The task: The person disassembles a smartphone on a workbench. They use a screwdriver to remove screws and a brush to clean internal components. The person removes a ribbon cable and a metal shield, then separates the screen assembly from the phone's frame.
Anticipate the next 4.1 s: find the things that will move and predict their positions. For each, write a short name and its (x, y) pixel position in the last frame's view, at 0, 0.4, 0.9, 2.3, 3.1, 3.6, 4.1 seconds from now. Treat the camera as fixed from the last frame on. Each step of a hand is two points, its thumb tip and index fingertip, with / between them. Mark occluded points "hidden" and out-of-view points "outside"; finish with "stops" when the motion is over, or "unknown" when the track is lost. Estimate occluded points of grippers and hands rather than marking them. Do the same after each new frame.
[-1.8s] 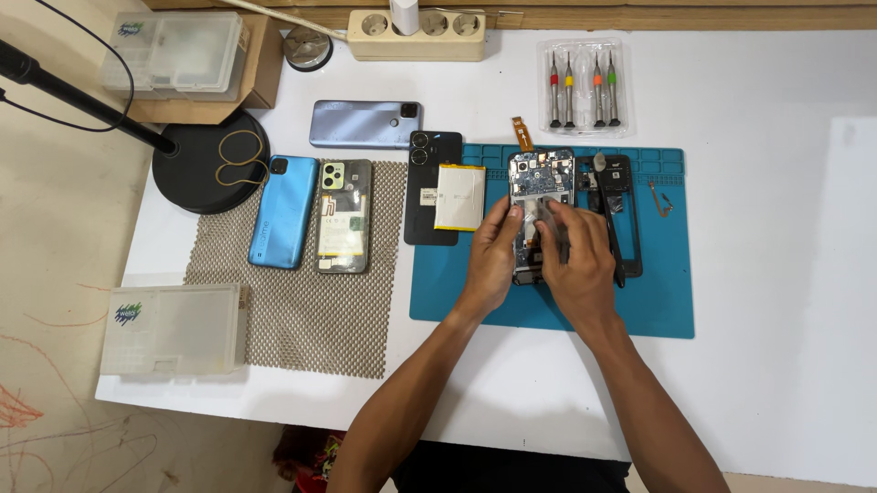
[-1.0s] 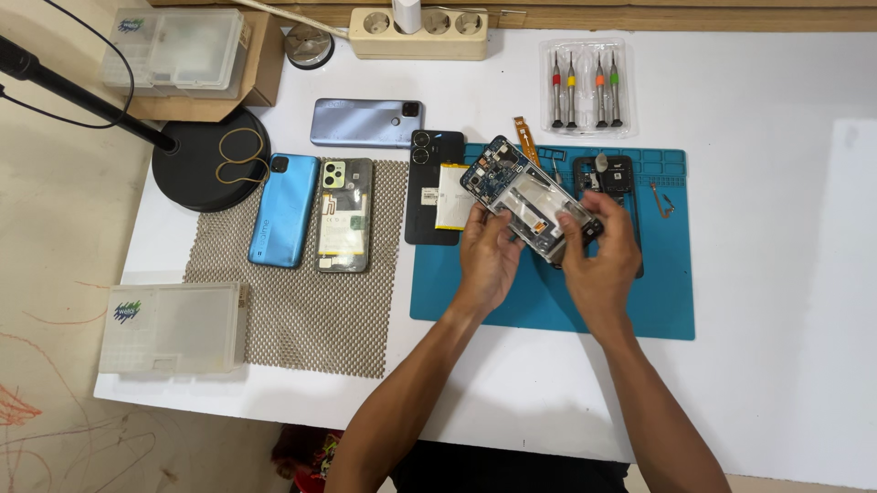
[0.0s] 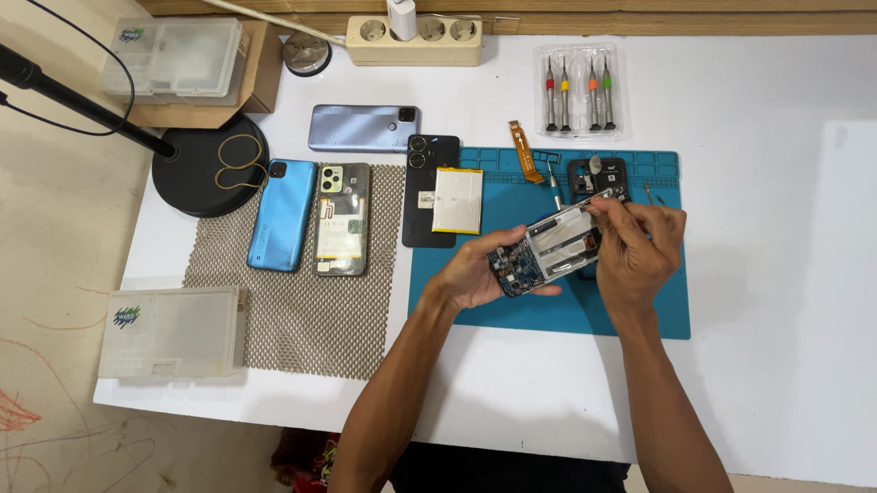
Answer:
smartphone frame with circuit board: (551, 246) (548, 247) (551, 230) (525, 240) stops
clear plastic film: (563, 240) (552, 233) (551, 223) hidden hidden hidden hidden
left hand: (520, 226)/(561, 234) (536, 245)/(558, 216) (533, 224)/(543, 200) (516, 210)/(533, 213) (515, 207)/(532, 218) (516, 211)/(531, 216) (518, 214)/(532, 220)
right hand: (592, 207)/(597, 196) (576, 215)/(575, 205) (580, 222)/(573, 204) (535, 215)/(542, 225) (535, 216)/(548, 222) (538, 219)/(549, 213) (533, 211)/(542, 235)

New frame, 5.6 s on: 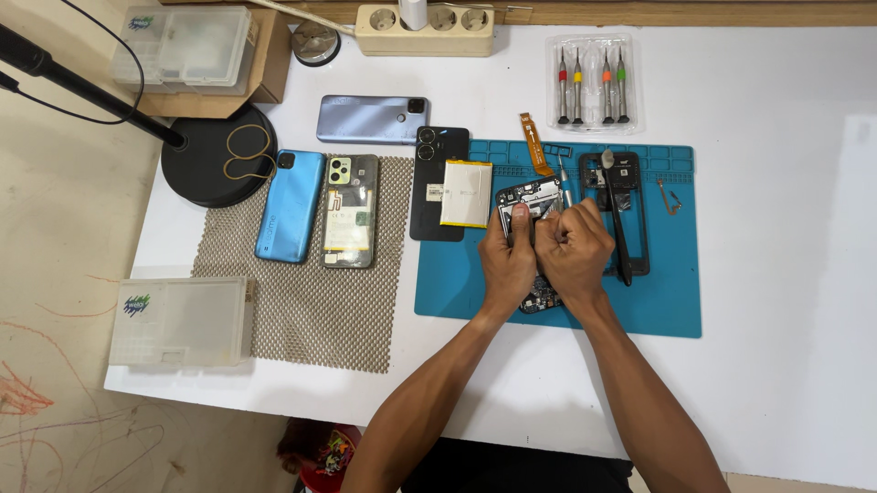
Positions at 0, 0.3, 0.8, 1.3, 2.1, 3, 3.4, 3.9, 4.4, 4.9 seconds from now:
smartphone frame with circuit board: (533, 240) (533, 240) (535, 241) (519, 229) (517, 222) (513, 219) (512, 217) (517, 222) (511, 222) (508, 219)
clear plastic film: hidden hidden (543, 237) (538, 230) (539, 225) (538, 210) (537, 201) (557, 199) (554, 201) (553, 205)
left hand: (523, 208)/(533, 224) (524, 207)/(532, 225) (518, 202)/(531, 217) (496, 195)/(513, 193) (492, 195)/(511, 185) (521, 217)/(531, 210) (519, 211)/(536, 198) (523, 203)/(543, 195) (533, 222)/(531, 190) (532, 213)/(535, 191)
right hand: (550, 213)/(559, 243) (555, 216)/(565, 246) (566, 230)/(571, 260) (560, 211)/(564, 239) (536, 222)/(535, 230) (511, 246)/(547, 216) (526, 233)/(538, 227) (561, 217)/(573, 233) (554, 220)/(561, 210) (533, 230)/(544, 223)

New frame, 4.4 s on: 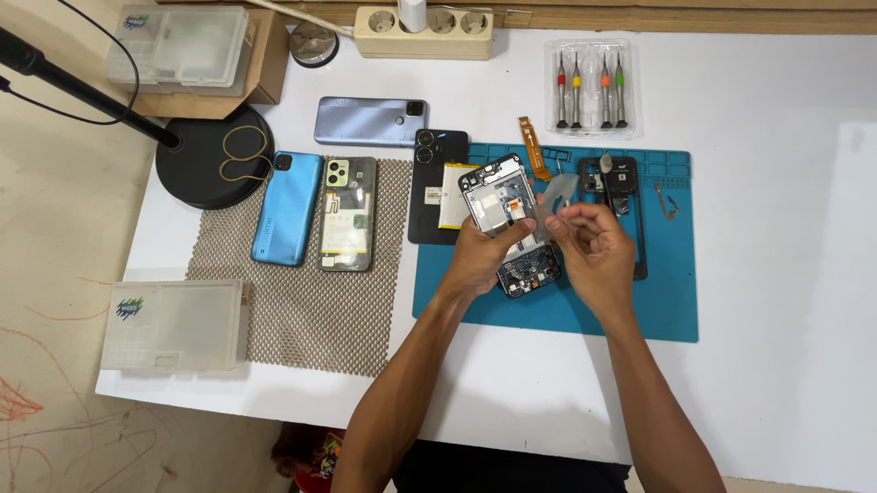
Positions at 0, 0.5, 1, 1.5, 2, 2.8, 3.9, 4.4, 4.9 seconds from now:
smartphone frame with circuit board: (510, 225) (507, 222) (507, 223) (506, 227) (512, 239) (510, 241) (513, 254) (516, 252) (506, 246)
clear plastic film: (552, 204) (552, 208) (545, 205) (532, 210) (533, 225) (589, 181) (565, 193) (559, 195) (560, 201)
left hand: (532, 225)/(530, 192) (531, 216)/(534, 194) (530, 221)/(535, 214) (528, 222)/(535, 204) (531, 237)/(540, 219) (527, 243)/(526, 226) (536, 258)/(546, 235) (539, 258)/(548, 236) (527, 254)/(536, 238)
right hand: (553, 223)/(560, 213) (532, 232)/(543, 225) (545, 237)/(541, 219) (552, 238)/(541, 226) (559, 238)/(550, 227) (598, 211)/(596, 218) (571, 221)/(569, 201) (582, 209)/(587, 192) (584, 210)/(581, 197)

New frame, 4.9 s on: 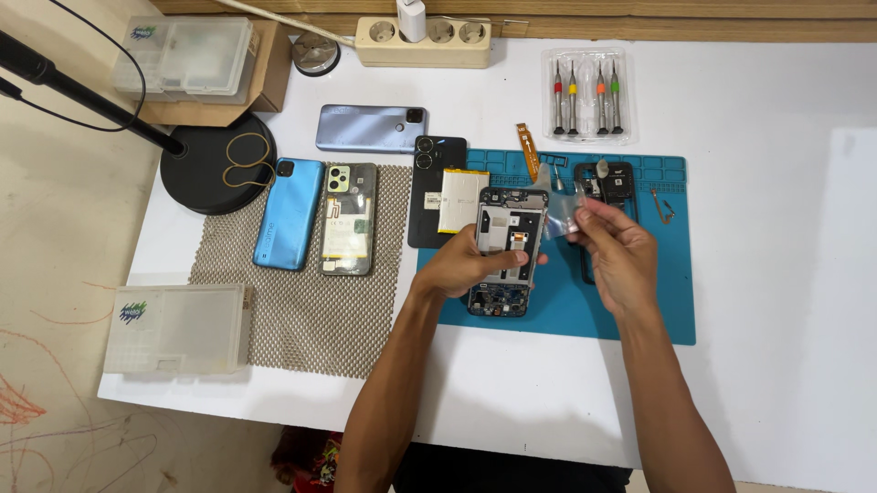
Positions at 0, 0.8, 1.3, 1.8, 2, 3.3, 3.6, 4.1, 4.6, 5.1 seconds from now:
smartphone frame with circuit board: (507, 251) (463, 223) (463, 225) (464, 225) (468, 224) (500, 221) (537, 215) (569, 211) (564, 218) (548, 216)
clear plastic film: (559, 205) (521, 138) (499, 127) stops
orange ribbon cable: (529, 152) (529, 152) (529, 152) (520, 153) (525, 151) (547, 160) stops
left hand: (528, 258)/(536, 242) (483, 223)/(488, 198) (481, 220)/(488, 206) (483, 221)/(488, 206) (487, 222)/(492, 206) (517, 218)/(513, 199) (472, 188)/(505, 193) (498, 198)/(535, 203) (511, 204)/(563, 220) (508, 213)/(545, 199)
right hand: (583, 215)/(580, 202) (545, 157)/(549, 145) (510, 154)/(516, 145) (536, 148)/(540, 142) (531, 180)/(546, 168) (531, 258)/(530, 241) (579, 221)/(581, 204) (624, 203)/(631, 189) (591, 213)/(590, 186) (562, 221)/(579, 188)

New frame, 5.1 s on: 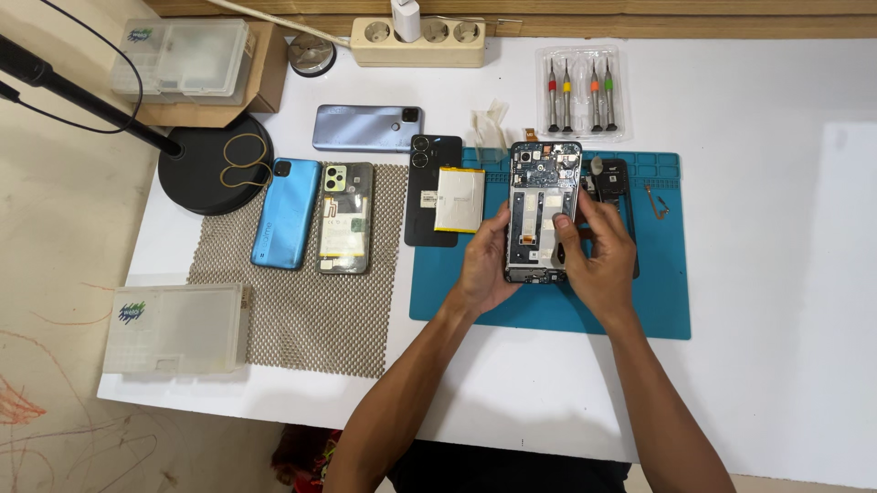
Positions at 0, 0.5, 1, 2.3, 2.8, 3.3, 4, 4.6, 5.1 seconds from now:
smartphone frame with circuit board: (543, 212) (515, 201) (519, 206) (524, 208) (526, 208) (526, 207) (539, 215) (552, 210) (567, 212)
phone screen assembly: hidden hidden hidden hidden hidden hidden (518, 215) (509, 209) (492, 205)
left hand: (502, 210)/(539, 196) (477, 203)/(521, 188) (489, 208)/(532, 188) (500, 206)/(523, 179) (501, 206)/(523, 180) (505, 208)/(517, 178) (519, 217)/(521, 176) (491, 204)/(495, 179) (485, 203)/(482, 181)
right hand: (557, 217)/(572, 185) (495, 274)/(519, 231) (505, 271)/(524, 236) (519, 264)/(533, 234) (525, 261)/(535, 232) (523, 257)/(536, 230) (526, 281)/(555, 209) (555, 265)/(552, 225) (573, 250)/(566, 207)

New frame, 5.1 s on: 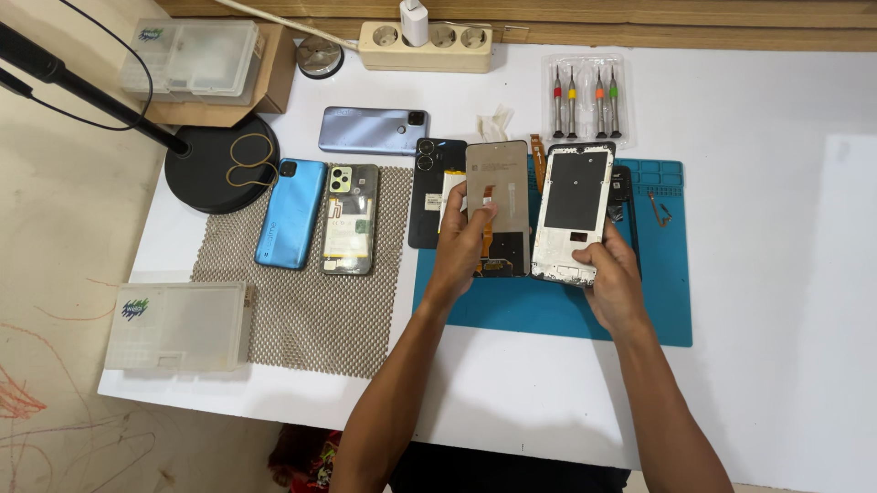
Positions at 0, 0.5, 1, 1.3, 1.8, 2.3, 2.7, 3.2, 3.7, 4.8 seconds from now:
smartphone frame with circuit board: (573, 214) (577, 219) (585, 218) (588, 218) (535, 237) (532, 238) (543, 250) stops
phone screen assembly: (497, 208) (483, 204) (481, 199) (441, 187) (455, 185) (456, 185) (464, 188) (484, 193) (518, 215) (525, 224)
black cleaning brush: (609, 221) (609, 221) (609, 221) (609, 221) (609, 221) (609, 221) (609, 221) (616, 203) (563, 211) (575, 208)
left hand: (491, 206)/(489, 184) (480, 199)/(475, 181) (475, 197)/(460, 168) (432, 186)/(415, 164) (435, 182)/(446, 163) (408, 184)/(466, 158) (417, 183)/(474, 159) (441, 186)/(501, 170) (500, 204)/(517, 183) (518, 217)/(535, 198)
right hand: (577, 253)/(570, 211) (575, 253)/(574, 218) (583, 241)/(581, 218) (586, 237)/(589, 220) (547, 267)/(554, 225) (539, 265)/(564, 227) (588, 239)/(600, 216) (615, 222)/(620, 203) (577, 234)/(573, 212) (579, 231)/(577, 212)

